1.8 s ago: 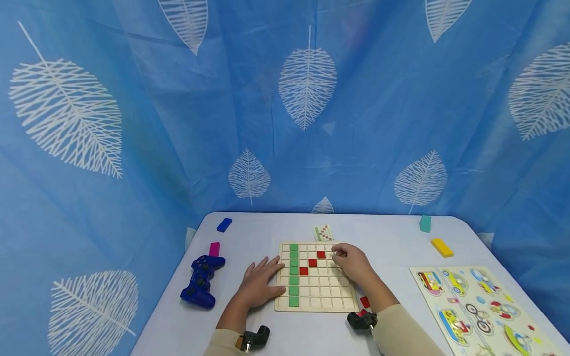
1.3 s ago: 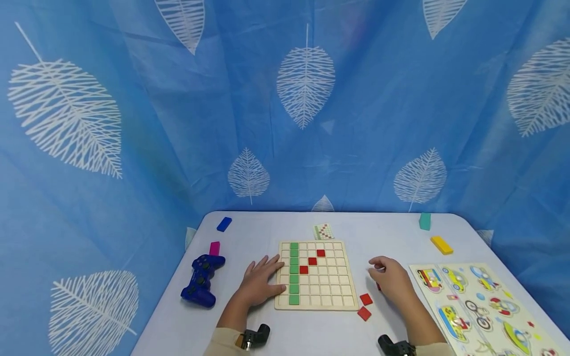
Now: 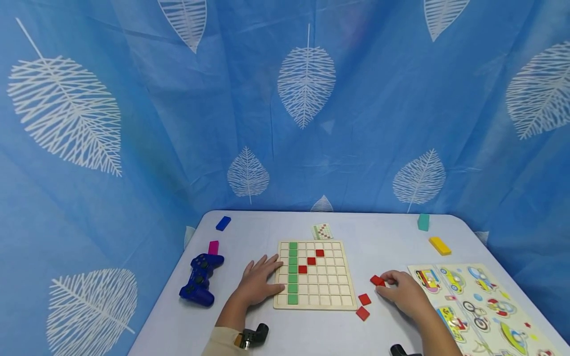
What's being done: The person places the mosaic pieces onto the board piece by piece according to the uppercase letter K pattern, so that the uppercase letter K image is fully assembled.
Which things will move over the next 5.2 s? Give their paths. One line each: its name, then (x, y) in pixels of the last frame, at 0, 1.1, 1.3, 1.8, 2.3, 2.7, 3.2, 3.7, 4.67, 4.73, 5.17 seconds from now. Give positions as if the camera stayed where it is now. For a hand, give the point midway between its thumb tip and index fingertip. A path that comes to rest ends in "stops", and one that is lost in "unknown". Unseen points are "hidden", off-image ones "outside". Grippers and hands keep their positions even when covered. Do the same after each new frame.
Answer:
red square mosaic tile: (380, 284) (382, 286) (380, 280) (346, 247) (329, 242) stops
right hand: (381, 286) (382, 290) (379, 283) (349, 252) (331, 245) (329, 246) (330, 246) (330, 246) (370, 271) (371, 272) (375, 277)

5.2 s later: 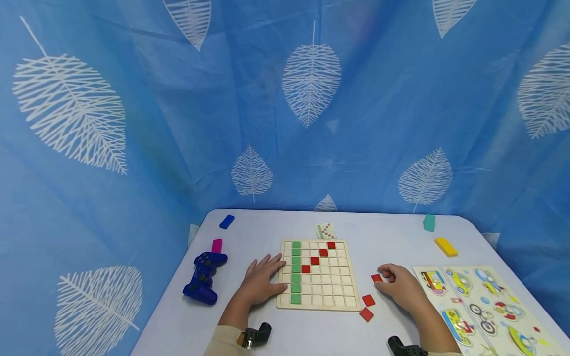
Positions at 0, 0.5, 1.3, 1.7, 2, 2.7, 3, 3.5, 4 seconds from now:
red square mosaic tile: (377, 278) (377, 278) (376, 271) (347, 267) (331, 268) (318, 274) (317, 277) stops
right hand: (379, 279) (378, 280) (378, 274) (348, 269) (331, 270) (317, 275) stops

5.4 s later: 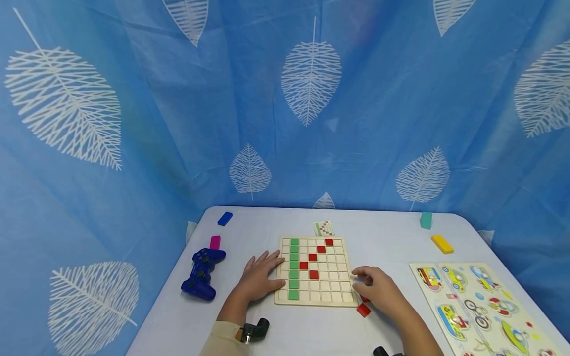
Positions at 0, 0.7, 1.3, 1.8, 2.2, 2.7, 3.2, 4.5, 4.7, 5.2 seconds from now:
red square mosaic tile: (364, 299) (365, 296) (367, 293) (346, 281) (328, 277) (325, 280) stops
right hand: (355, 282) (365, 300) (366, 297) (345, 285) (328, 280) (324, 284) (325, 289) (345, 285) (355, 296) (362, 312)

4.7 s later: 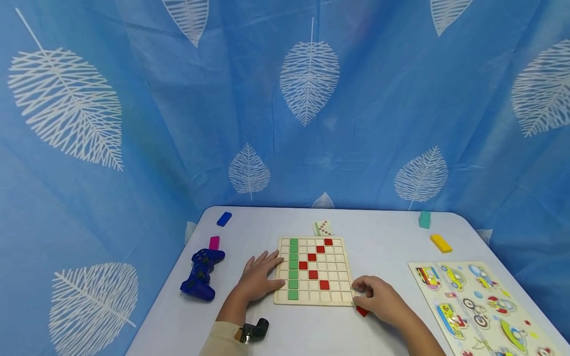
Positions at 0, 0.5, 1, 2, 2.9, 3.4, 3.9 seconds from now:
red square mosaic tile: (362, 311) (363, 308) (363, 309) (364, 309) (337, 291) stops
right hand: (354, 296) (362, 312) (363, 315) (364, 314) (335, 297) stops

